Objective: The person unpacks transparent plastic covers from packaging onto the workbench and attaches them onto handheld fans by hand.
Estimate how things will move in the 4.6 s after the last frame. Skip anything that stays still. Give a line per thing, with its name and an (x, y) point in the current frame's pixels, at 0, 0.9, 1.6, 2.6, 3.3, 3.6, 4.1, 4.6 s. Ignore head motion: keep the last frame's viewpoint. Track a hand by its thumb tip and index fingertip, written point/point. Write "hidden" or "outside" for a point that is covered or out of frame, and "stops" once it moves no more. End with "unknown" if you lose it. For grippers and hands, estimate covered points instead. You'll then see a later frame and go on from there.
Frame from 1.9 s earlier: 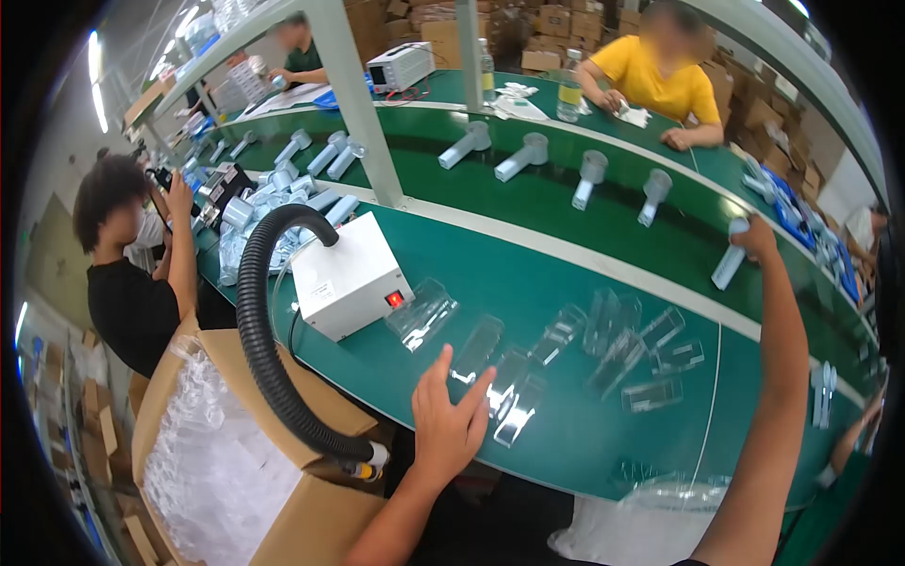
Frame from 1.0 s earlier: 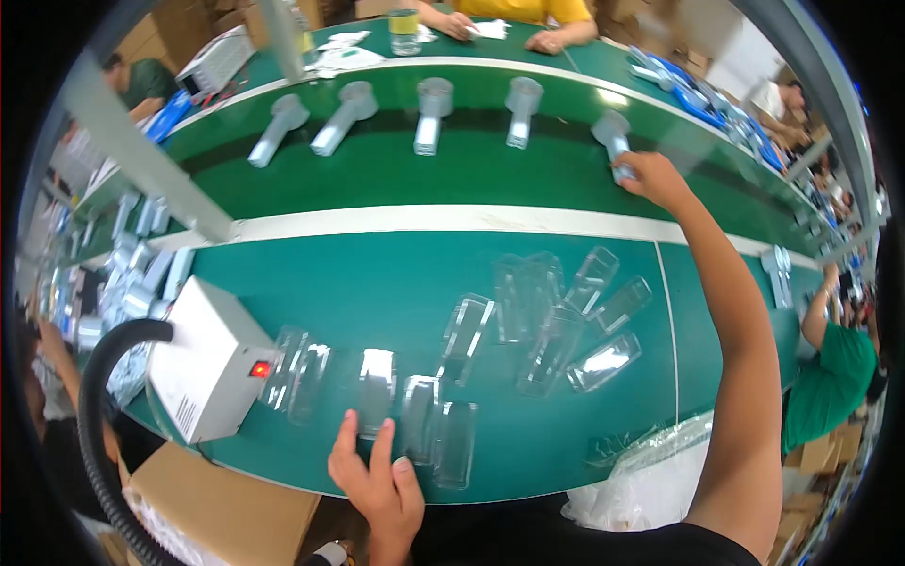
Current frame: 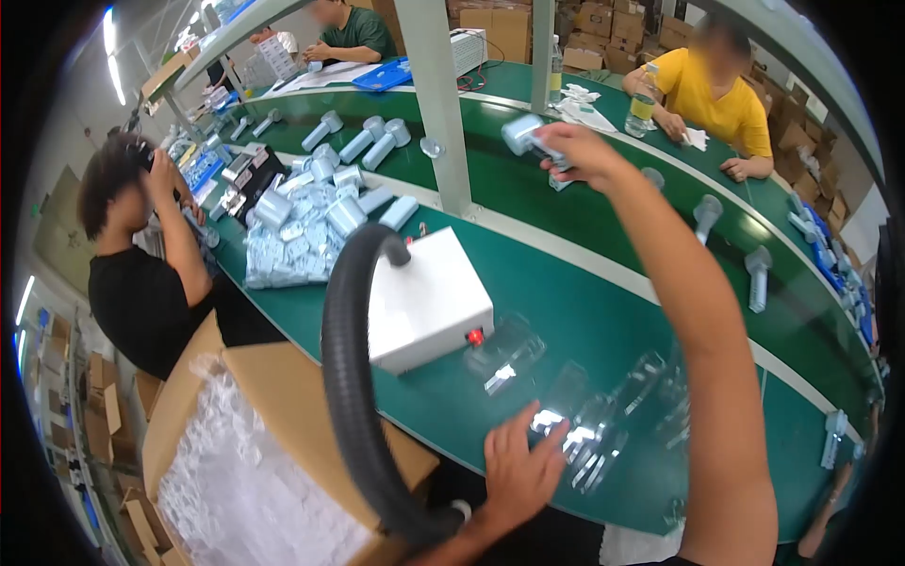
light blue handheld fan: (533, 140) (487, 487) (587, 565) outside (637, 541) (658, 556) (772, 372) hidden
transparent plastic cover: (560, 400) (452, 493) (506, 552) outside (603, 546) (635, 563) (751, 397) hidden
left hand: (557, 453)/(564, 424) (441, 483)/(464, 468) outside/(526, 538) outside outside/(617, 522) outside (650, 554)/(686, 529) (572, 459)/(581, 419)
right hand: (540, 141)/(535, 139) (459, 501)/(459, 475) outside outside/(596, 562) (663, 545)/(668, 497) (718, 523)/(648, 505) (765, 391)/(761, 384) (717, 184)/(730, 168)

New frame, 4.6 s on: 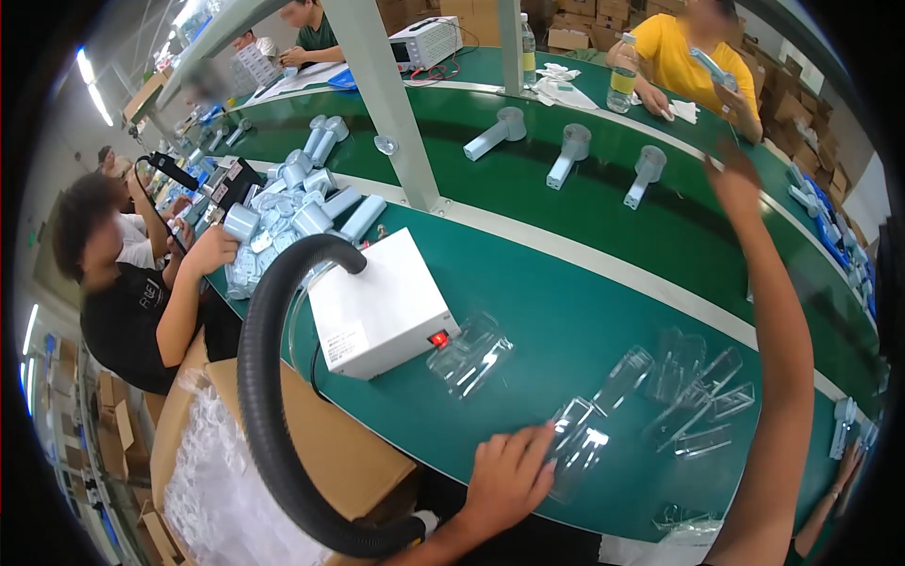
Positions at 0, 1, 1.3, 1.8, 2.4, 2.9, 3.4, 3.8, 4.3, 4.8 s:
light blue handheld fan: (495, 133) (682, 484) (503, 536) (564, 558) outside outside outside outside outside (611, 559)
transparent plastic cover: (567, 429) (503, 537) (453, 502) (476, 506) outside outside outside outside outside outside
left hand: (546, 466)/(552, 424) (467, 548)/(502, 521) (441, 495)/(461, 483) (479, 529)/(479, 500) outside outside outside outside outside outside
right hand: (705, 154)/(719, 136) (622, 528)/(629, 417) (464, 549)/(467, 519) (521, 560)/(533, 523) outside outside/(567, 546) outside outside outside/(611, 537) outside/(588, 561)

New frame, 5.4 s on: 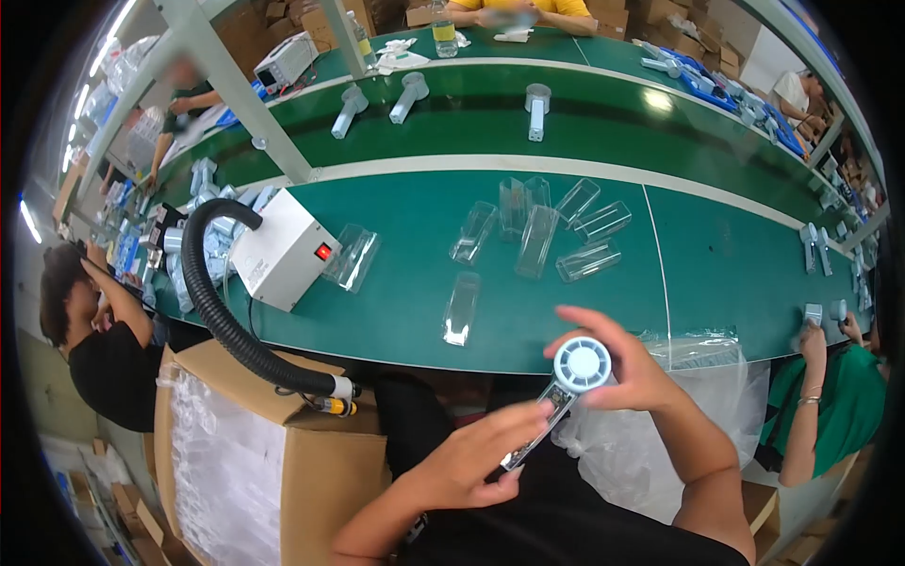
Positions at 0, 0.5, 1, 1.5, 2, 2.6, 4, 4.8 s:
light blue handheld fan: (563, 392) (532, 408) (607, 124) (562, 119) (517, 118) stops
light blue handheld fan: (348, 110) (348, 110) (348, 110) (348, 110) (317, 107) (439, 380) (554, 441) (489, 417)
transparent plastic cover: (534, 427) (492, 432) (604, 146) hidden hidden hidden hidden hidden
transparent plastic cover: (461, 308) (461, 308) (461, 308) (467, 312) (457, 320) (404, 394) (438, 397) (445, 428)
left hand: (515, 466)/(545, 422) (516, 446)/(509, 395) (480, 340)/(447, 287) (467, 333)/(447, 292) (453, 338)/(422, 286) (386, 388)/(398, 376) (404, 399)/(414, 362) (458, 449)/(465, 405)
right hand: (580, 406)/(563, 313) (526, 409)/(527, 360) (585, 90)/(615, 82) (378, 64)/(379, 56) (326, 102)/(329, 96) (395, 417)/(388, 389) (457, 473)/(452, 432) (352, 139)/(346, 118)

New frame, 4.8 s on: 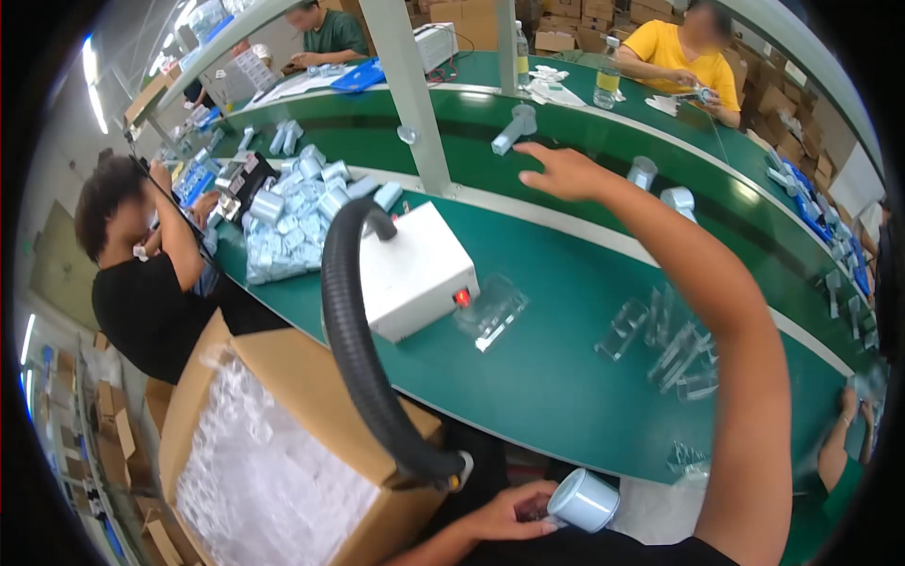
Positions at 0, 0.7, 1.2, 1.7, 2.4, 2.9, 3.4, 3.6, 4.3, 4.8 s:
light blue handheld fan: (574, 504) (542, 486) (586, 494) (584, 511) (589, 507) (598, 509) (580, 505) (591, 524) (610, 513) (618, 490)
light blue handheld fan: (515, 127) (715, 218) (761, 400) (761, 408) stops
transparent plastic cover: (533, 507) (508, 494) (551, 522) (538, 539) (563, 522) (567, 528) (535, 530) (545, 548) (564, 543) (590, 507)
left hand: (546, 532)/(564, 494) (537, 511)/(544, 468) (572, 533)/(587, 486) (558, 546)/(560, 516) outside/(555, 524) (530, 564)/(560, 526) (541, 546)/(558, 495) (554, 563)/(569, 527) (575, 555)/(577, 523) (565, 548)/(596, 508)
right hand: (525, 180)/(518, 150) (731, 265)/(735, 222) (748, 433)/(767, 411) (589, 561)/(594, 491) (626, 492)/(599, 462) (631, 512)/(618, 464) (596, 534)/(605, 475) outside/(598, 506) (591, 546)/(617, 495) (665, 451)/(629, 454)

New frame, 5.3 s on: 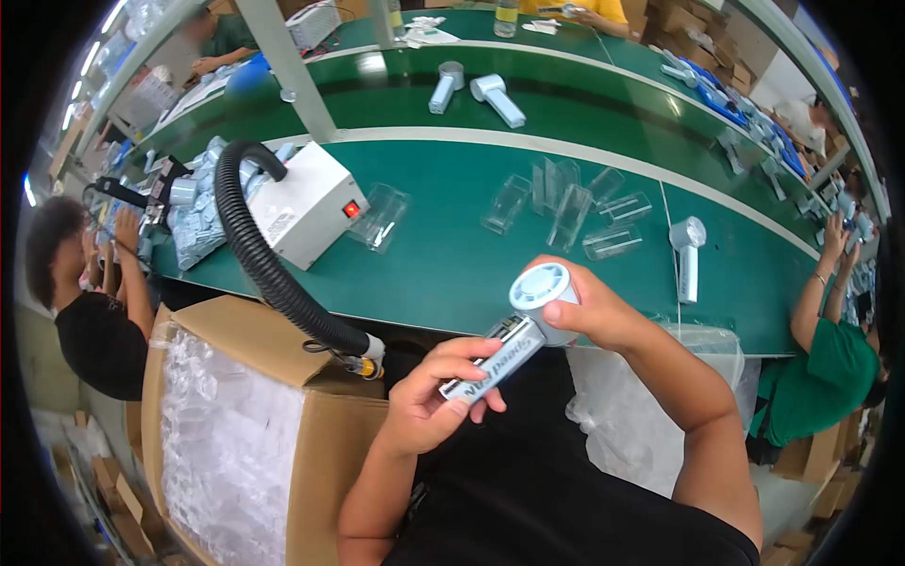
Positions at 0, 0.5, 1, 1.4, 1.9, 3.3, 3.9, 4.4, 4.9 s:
light blue handheld fan: (516, 333) (496, 403) (527, 399) (535, 419) (561, 387) (564, 108) stops
light blue handheld fan: (687, 256) (687, 256) (687, 256) (687, 256) (687, 256) (687, 256) (687, 256) (693, 250) (428, 347)
transparent plastic cover: (484, 355) (502, 410) (495, 408) (505, 432) (525, 406) hidden hidden hidden hidden
transparent plastic cover: (387, 222) (387, 222) (387, 222) (387, 222) (387, 222) (387, 222) (412, 229) (457, 369) (468, 379)
left hand: (468, 398)/(480, 371) (471, 458)/(510, 403) (495, 467)/(496, 383) (523, 455)/(507, 411) (546, 425)/(533, 386) (440, 259)/(424, 223) (419, 244)/(403, 214) (474, 385)/(468, 331) (403, 361)/(407, 340)
right hand: (542, 311)/(523, 292) (547, 309)/(494, 347) (552, 429)/(549, 334) (555, 447)/(540, 364) (571, 416)/(565, 338) (632, 111)/(634, 107) (690, 184)/(693, 165) (682, 266)/(691, 264) (400, 365)/(392, 351)

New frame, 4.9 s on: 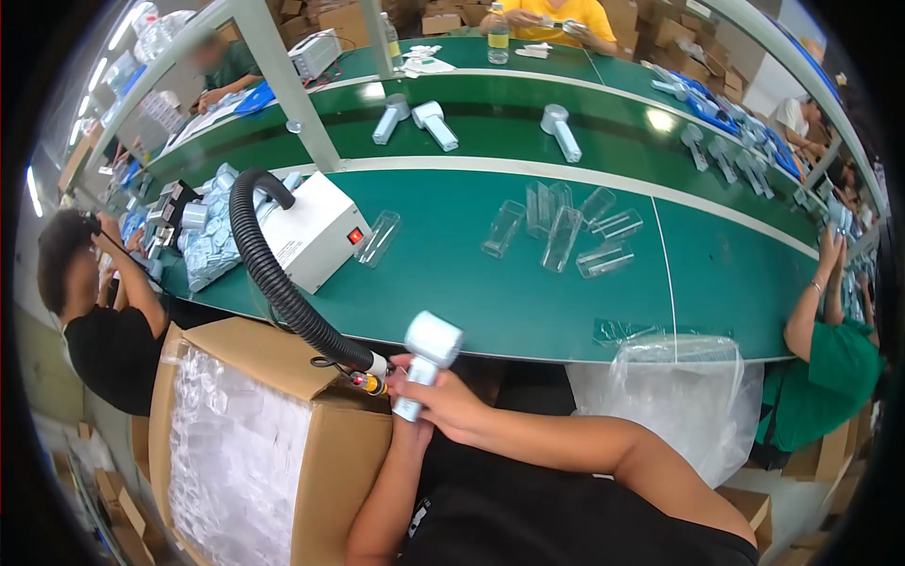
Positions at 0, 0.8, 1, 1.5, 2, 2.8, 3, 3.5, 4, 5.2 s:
light blue handheld fan: (426, 362) (552, 323) (522, 338) (512, 361) (514, 385) (553, 453) (568, 460) (591, 445) (589, 444) (596, 117)
transparent plastic cover: (464, 392) (480, 406) (480, 404) (485, 386) (490, 401) (517, 448) (524, 462) (538, 452) (561, 453) hidden
left hand: (404, 377)/(409, 359) (494, 416)/(500, 386) (493, 420)/(502, 380) (496, 395)/(497, 362) (507, 414)/(494, 380) (495, 499)/(519, 477) (505, 515)/(524, 508) (515, 501)/(525, 489) (565, 500)/(590, 463) (482, 420)/(490, 370)
right hand: (399, 379)/(393, 367) (529, 360)/(510, 340) (515, 389)/(476, 355) (528, 376)/(517, 326) (523, 407)/(527, 344) (583, 412)/(557, 398) (591, 411)/(557, 405) (614, 431)/(593, 397) (615, 375)/(555, 394) (592, 86)/(592, 65)

